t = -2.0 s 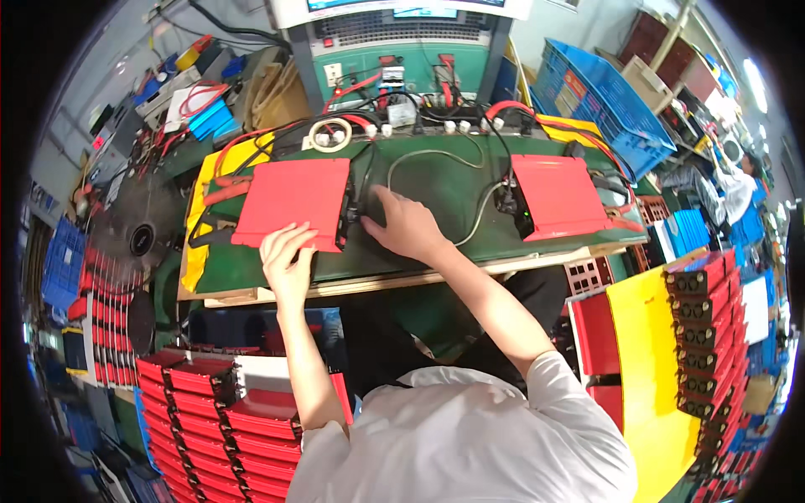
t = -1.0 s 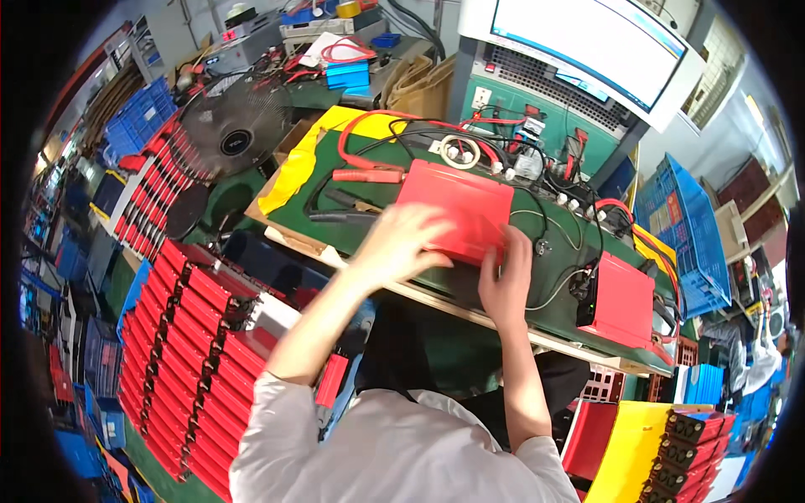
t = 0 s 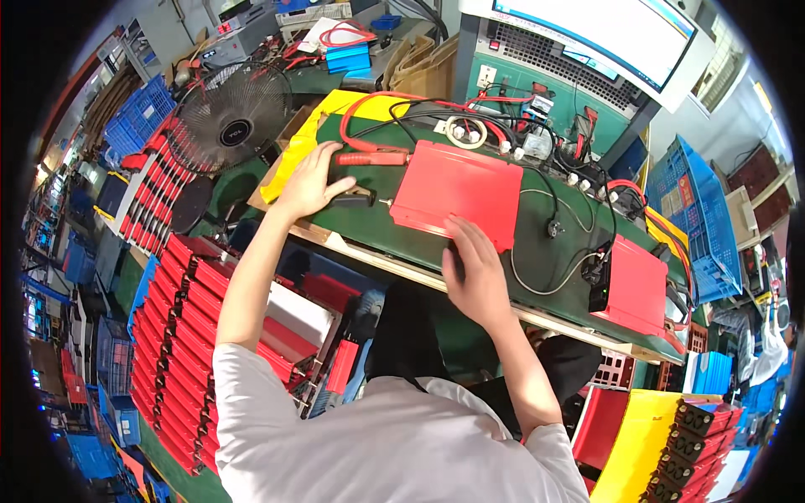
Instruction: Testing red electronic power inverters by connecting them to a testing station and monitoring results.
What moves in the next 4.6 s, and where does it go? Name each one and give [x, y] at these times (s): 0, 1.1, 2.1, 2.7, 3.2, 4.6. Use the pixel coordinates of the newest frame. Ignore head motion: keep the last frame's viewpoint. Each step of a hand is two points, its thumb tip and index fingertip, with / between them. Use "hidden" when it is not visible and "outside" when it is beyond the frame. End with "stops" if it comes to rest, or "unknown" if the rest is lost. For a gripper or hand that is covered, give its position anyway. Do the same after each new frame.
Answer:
red power inverter: [458, 195] [472, 227] [659, 423] outside outside outside
left hand: [354, 187]/[340, 148] [424, 174]/[423, 160] [473, 174]/[482, 189] [492, 153]/[488, 183] [498, 169]/[492, 196] [482, 180]/[474, 205]
right hand: [448, 254]/[448, 224] [432, 311]/[436, 304] [628, 476]/[646, 457] outside outside outside

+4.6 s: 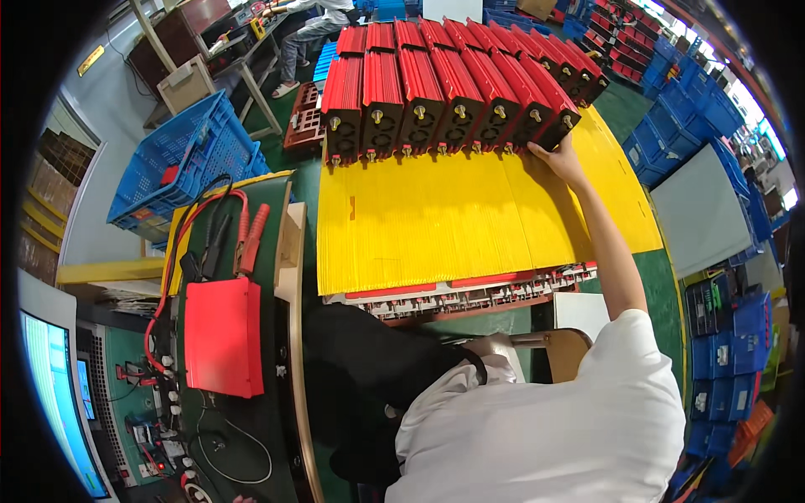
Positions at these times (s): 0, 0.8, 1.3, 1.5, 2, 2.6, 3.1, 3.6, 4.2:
left hand: outside/[239, 501] outside/[269, 500] outside outside outside outside outside outside outside
right hand: [524, 144]/[546, 123] [380, 309]/[352, 284] outside outside outside [247, 459]/[236, 456] [252, 456]/[240, 449] [263, 488]/[250, 467] [265, 487]/[259, 463]

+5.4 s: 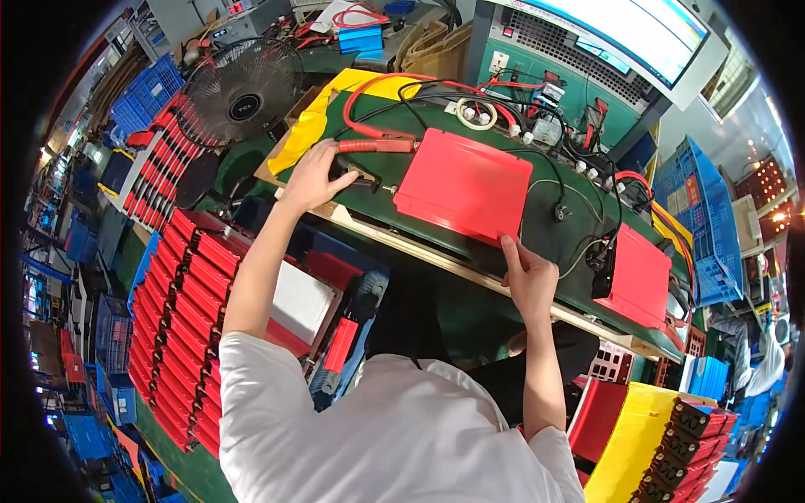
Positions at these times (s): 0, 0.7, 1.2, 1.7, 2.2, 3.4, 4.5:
red power inverter: [463, 186] [463, 186] [463, 186] [463, 186] [446, 167] [439, 160] [439, 160]
black alligator clamp: [358, 176] [369, 174] [373, 181] [351, 133] stops
black power plug with cord: [561, 211] [567, 214] [565, 213] [573, 209] [543, 207] [484, 195] [484, 195]
gray USB cable: [541, 184] [541, 184] [541, 184] [541, 184] [541, 184] [541, 184] [504, 241]
left hand: [350, 175]/[336, 148] [356, 164]/[338, 158] [364, 169]/[343, 165] [459, 211]/[454, 190] [455, 221]/[466, 211] [513, 229]/[520, 219] [601, 243]/[599, 245]
right hand: [503, 240]/[506, 240] [559, 218]/[578, 208] [552, 220]/[568, 202] [572, 204]/[576, 191] [527, 228]/[544, 195] [564, 252]/[571, 243] [623, 293]/[627, 286]

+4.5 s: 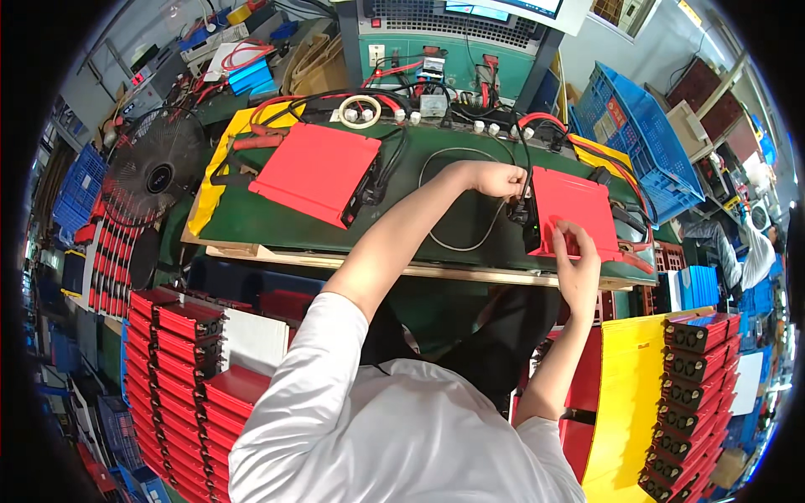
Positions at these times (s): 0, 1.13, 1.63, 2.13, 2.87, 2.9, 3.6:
gray USB cable: [428, 224] [427, 165] [423, 167] [429, 163] [407, 172] stops
left hand: [523, 193]/[523, 196] [359, 141]/[356, 142] [362, 144]/[357, 148] [351, 129]/[353, 131] [354, 304]/[358, 307] [360, 306]/[364, 308] [372, 312]/[371, 309]
right hand: [556, 235]/[558, 226] [367, 214]/[382, 218] [364, 215]/[377, 219] [364, 214]/[376, 211] [471, 272]/[462, 270] [472, 271]/[463, 269] [487, 254]/[483, 256]

